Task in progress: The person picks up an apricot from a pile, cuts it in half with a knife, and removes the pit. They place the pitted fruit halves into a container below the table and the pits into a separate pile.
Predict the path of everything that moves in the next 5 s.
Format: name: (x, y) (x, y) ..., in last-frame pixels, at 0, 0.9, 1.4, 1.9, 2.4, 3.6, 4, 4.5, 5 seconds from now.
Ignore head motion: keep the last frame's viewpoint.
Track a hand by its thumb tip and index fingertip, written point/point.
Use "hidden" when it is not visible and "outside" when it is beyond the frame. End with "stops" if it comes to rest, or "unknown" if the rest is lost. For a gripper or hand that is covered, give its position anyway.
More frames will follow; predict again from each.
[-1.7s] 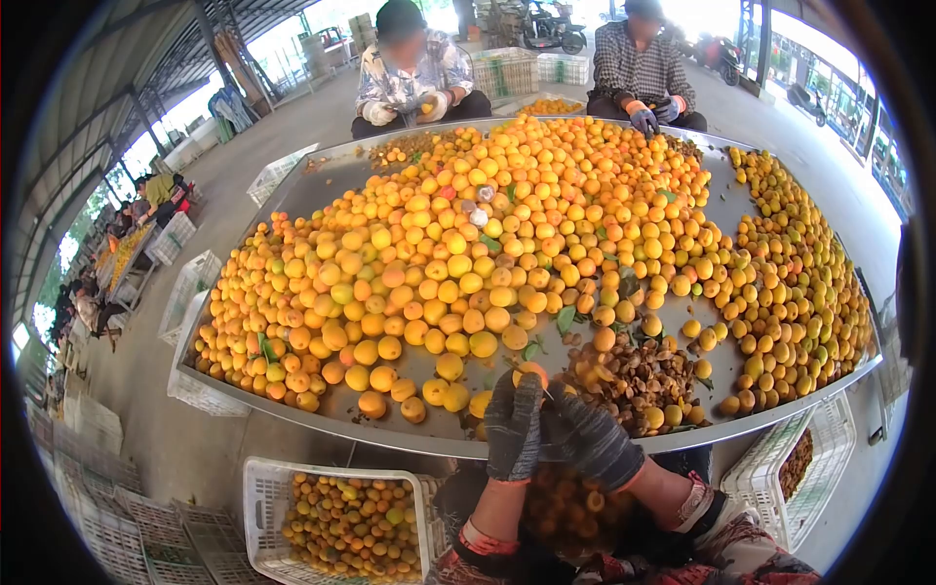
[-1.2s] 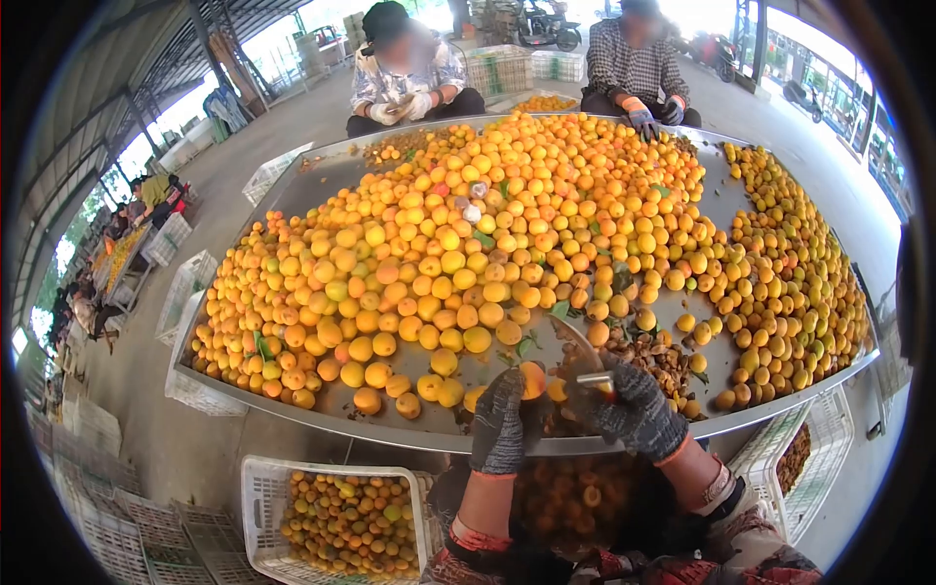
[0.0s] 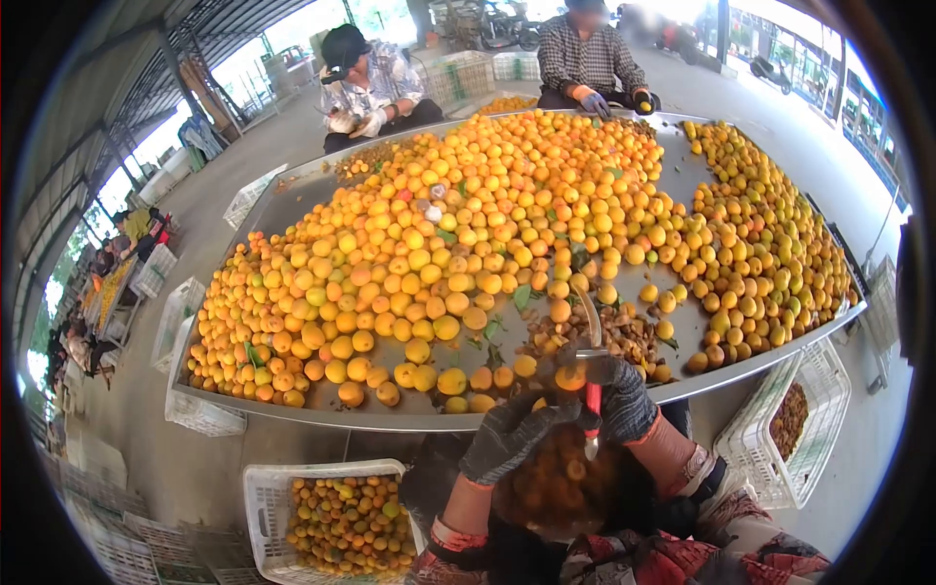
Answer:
curved knife with red handle and scoop end: (594, 355) (610, 425) (619, 442) (648, 395) (682, 373) (644, 312) (597, 359) (597, 268) (579, 284)
orange apricot: (569, 377) (565, 423) (564, 457) (551, 449) (579, 427) (571, 388) (573, 394) hidden hidden
left hand: (544, 414)/(545, 394) (566, 450)/(553, 426) (568, 474)/(548, 443) (545, 456)/(542, 423) (565, 420)/(576, 406) (550, 369)/(567, 366) (556, 383)/(565, 379) (580, 411)/(577, 393) (511, 366)/(521, 356)
right hand: (599, 363)/(566, 355) (582, 446)/(580, 419) (602, 465)/(587, 441) (634, 401)/(623, 398) (626, 373)/(632, 362) (647, 290)/(640, 291) (582, 375)/(578, 355) (591, 284)/(589, 281) (546, 253)/(535, 236)

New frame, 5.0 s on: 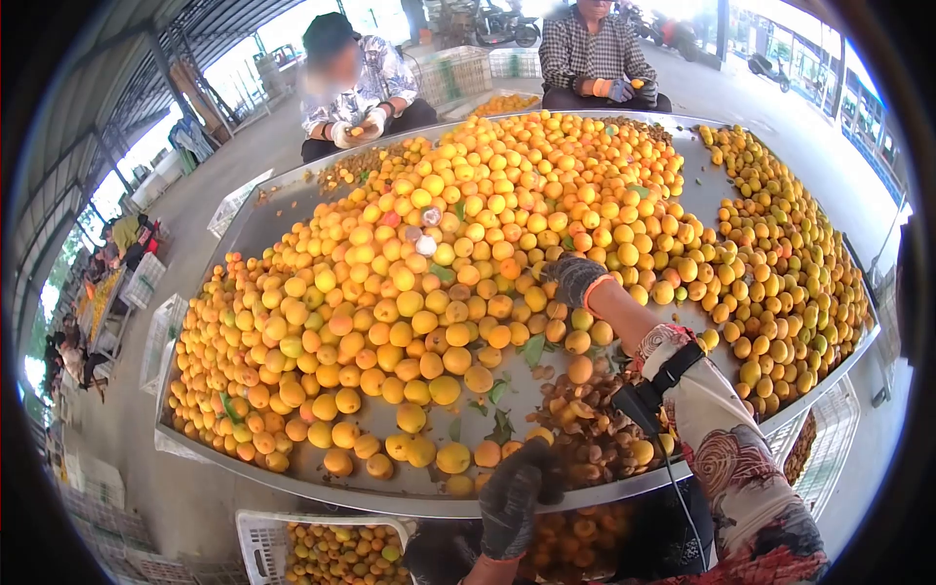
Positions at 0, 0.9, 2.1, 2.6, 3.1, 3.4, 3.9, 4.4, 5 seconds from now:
curved knife with red handle and scoop end: (610, 352) (559, 418) (694, 490) (644, 557) (631, 564) (629, 574) (620, 556) (617, 547) (623, 543)
red-blushed apricot: hidden (486, 453) (553, 518) (603, 542) (596, 557) (588, 563) (607, 567) (594, 549) (613, 552)
left hand: (528, 469)/(539, 449) (474, 462)/(493, 438) (542, 543)/(529, 497) (596, 560)/(605, 527) (605, 573)/(594, 535) (584, 577)/(586, 545) (605, 582)/(596, 553) (585, 565)/(575, 536) (624, 561)/(609, 542)
right hand: (563, 293)/(549, 271) (548, 451)/(537, 413) (698, 534)/(694, 505) (642, 584)/(649, 558) (637, 584)/(642, 566) outside outside/(618, 575) (622, 582)/(613, 564) outside/(624, 563)

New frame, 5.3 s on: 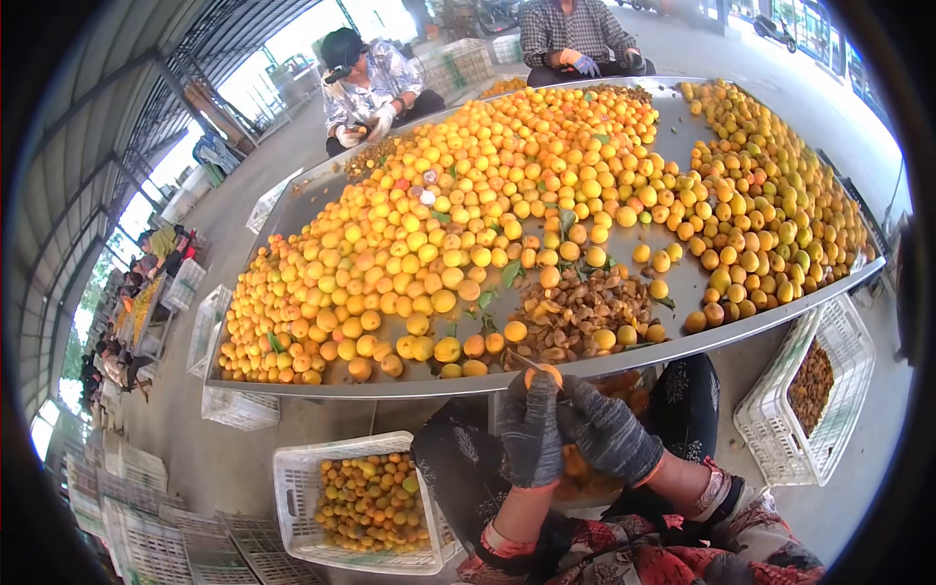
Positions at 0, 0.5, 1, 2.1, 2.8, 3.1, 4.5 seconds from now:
curved knife with red handle and scoop end: (548, 373) (539, 367) (546, 383) (565, 384) (614, 369) (632, 366) (648, 373)
red-blushed apricot: (543, 377) (528, 368) (528, 371) (559, 405) (563, 405) (599, 395) (567, 408)
left hand: (545, 381)/(545, 371) (529, 376)/(534, 365) (522, 376)/(533, 372) (551, 413)/(547, 396) (529, 405)/(534, 391) (582, 430)/(572, 404) (561, 418)/(549, 396)
right hand: (574, 427)/(561, 399) (565, 422)/(549, 389) (565, 432)/(547, 401) (561, 435)/(551, 381) (595, 413)/(581, 383) (611, 404)/(601, 379) (599, 374)/(590, 349)

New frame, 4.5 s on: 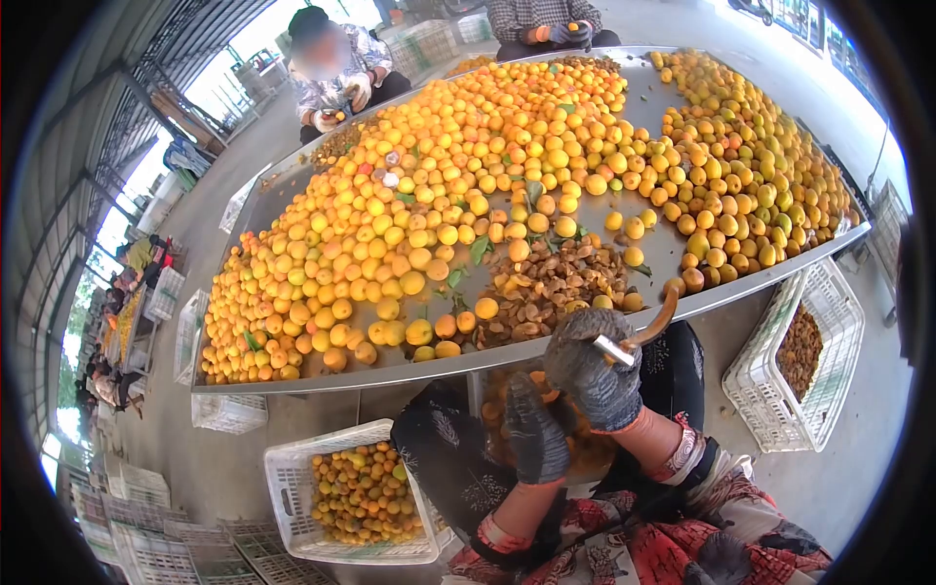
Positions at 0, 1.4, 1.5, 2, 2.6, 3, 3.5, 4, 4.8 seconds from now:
curved knife with red handle and scoop end: (623, 345) (587, 317) (553, 368) (571, 325) (551, 311) (550, 305) (568, 189) (541, 219) (492, 303)
red-blushed apricot: (543, 385) (530, 377) (537, 377) (568, 376) (563, 364) (560, 356) hidden hidden hidden
yellow-orange apricot: hidden hidden hidden hidden hidden hidden hidden (520, 242) (459, 308)
left hand: (537, 396)/(523, 374) (545, 380)/(507, 358) (538, 373)/(519, 354) (576, 380)/(553, 350) (531, 332)/(548, 337) (555, 350)/(549, 339) (589, 376)/(589, 360) (517, 319)/(525, 300) (467, 323)/(454, 303)
right hand: (569, 348)/(559, 322) (571, 342)/(560, 309) (557, 383)/(539, 346) (571, 349)/(558, 333) (559, 334)/(544, 304) (556, 327)/(542, 300) (569, 211)/(570, 194) (535, 246)/(528, 224) (491, 314)/(477, 293)

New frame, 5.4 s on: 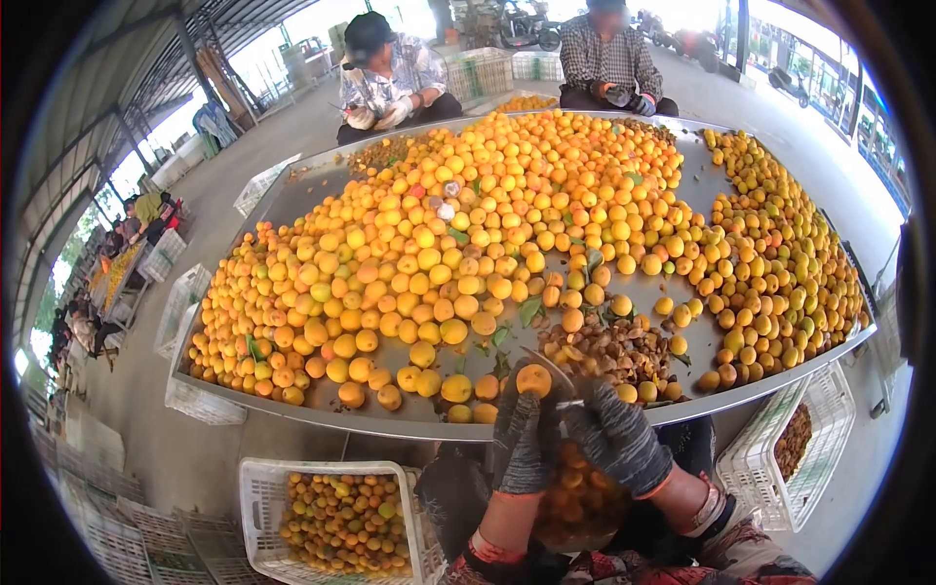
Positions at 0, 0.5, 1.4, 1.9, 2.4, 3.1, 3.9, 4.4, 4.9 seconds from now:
curved knife with red handle and scoop end: (567, 392) (554, 384) (555, 388) (564, 381) (565, 385) (555, 397) (545, 401) (562, 407) (580, 412)
yellow-orange apricot: (534, 380) (534, 385) (535, 385) (551, 386) (549, 388) (540, 393) (530, 390) (544, 396) (541, 394)
left hand: (536, 398)/(529, 370) (535, 400)/(530, 373) (543, 402)/(534, 375) (552, 404)/(542, 383) (547, 400)/(537, 374) (536, 404)/(535, 382) (530, 399)/(530, 387) stops
right hand: (574, 419)/(575, 382) (559, 426)/(561, 387) (564, 431)/(558, 404) (578, 427)/(574, 390) (585, 425)/(576, 397) (569, 440)/(566, 395) (561, 443)/(555, 406) (567, 441)/(562, 411) (593, 431)/(583, 402)

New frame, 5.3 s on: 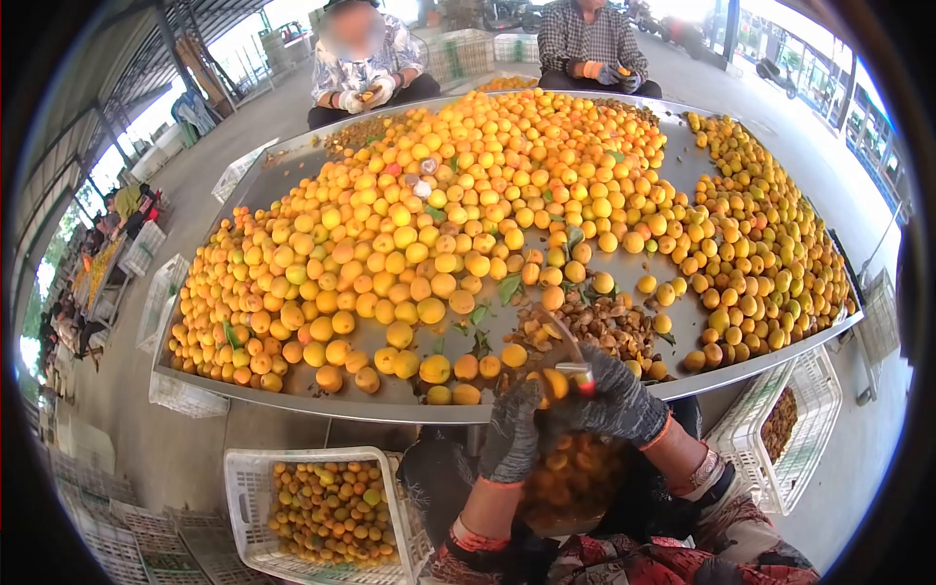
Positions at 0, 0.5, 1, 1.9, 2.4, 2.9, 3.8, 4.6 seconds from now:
curved knife with red handle and scoop end: (576, 364) (612, 423) (656, 318) (632, 335) (619, 320) (623, 320) (564, 358) (558, 382)
yellow-orange apricot: (548, 385) (530, 380) (552, 389) (544, 389) (538, 387) (546, 395) hidden (529, 388)
left hand: (524, 393)/(537, 378) (515, 377)/(535, 362) (528, 371)/(560, 371) (547, 399)/(528, 373) (534, 383)/(526, 370) (527, 374)/(543, 367) (538, 385)/(531, 374) (505, 371)/(523, 366)
right hand: (563, 410)/(555, 363) (607, 440)/(598, 417) (616, 329)/(623, 306) (599, 324)/(603, 313) (588, 322)/(585, 318) (581, 335)/(583, 315) (532, 369)/(524, 347) (543, 406)/(534, 375)

